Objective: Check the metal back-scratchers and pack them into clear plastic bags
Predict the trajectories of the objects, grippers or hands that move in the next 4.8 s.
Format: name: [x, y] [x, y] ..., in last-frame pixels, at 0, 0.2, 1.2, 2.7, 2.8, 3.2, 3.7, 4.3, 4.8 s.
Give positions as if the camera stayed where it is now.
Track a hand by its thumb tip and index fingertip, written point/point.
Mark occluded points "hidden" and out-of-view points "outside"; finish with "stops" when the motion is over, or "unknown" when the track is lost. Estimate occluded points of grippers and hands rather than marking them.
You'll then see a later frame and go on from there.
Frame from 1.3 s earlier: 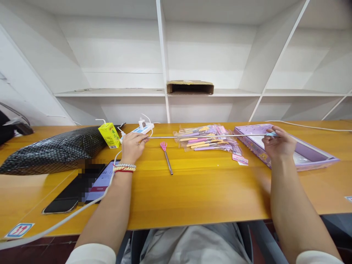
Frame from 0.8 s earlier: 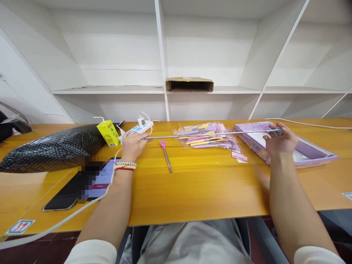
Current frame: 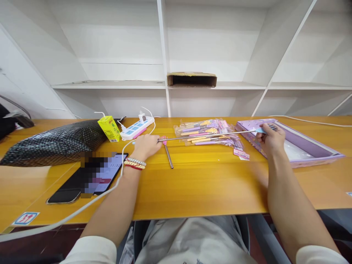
blue telescopic metal back-scratcher: [206, 136] [205, 136] [199, 139] [192, 151] [193, 152] [195, 150] [186, 147] [186, 151] [186, 155]
left hand: [161, 141]/[157, 142] [164, 141]/[159, 142] [173, 144]/[174, 142] [190, 153]/[189, 154] [192, 154]/[190, 155] [194, 154]/[192, 153] [187, 151]/[184, 150] [187, 154]/[185, 153] [188, 156]/[186, 153]
right hand: [262, 125]/[263, 126] [265, 124]/[264, 126] [242, 129]/[243, 132] [211, 141]/[209, 146] [210, 142]/[208, 147] [208, 140]/[206, 145] [224, 137]/[224, 139] [226, 139]/[224, 139] [217, 147]/[216, 147]

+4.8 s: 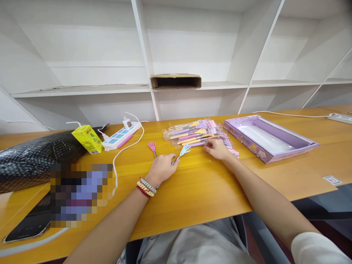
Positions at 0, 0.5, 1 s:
blue telescopic metal back-scratcher: [176, 161] [174, 170] [174, 170]
left hand: [178, 161]/[176, 158] [177, 160]/[175, 160] [181, 165]/[173, 168]
right hand: [207, 148]/[206, 148] [225, 140]/[226, 139] [225, 146]/[234, 140]

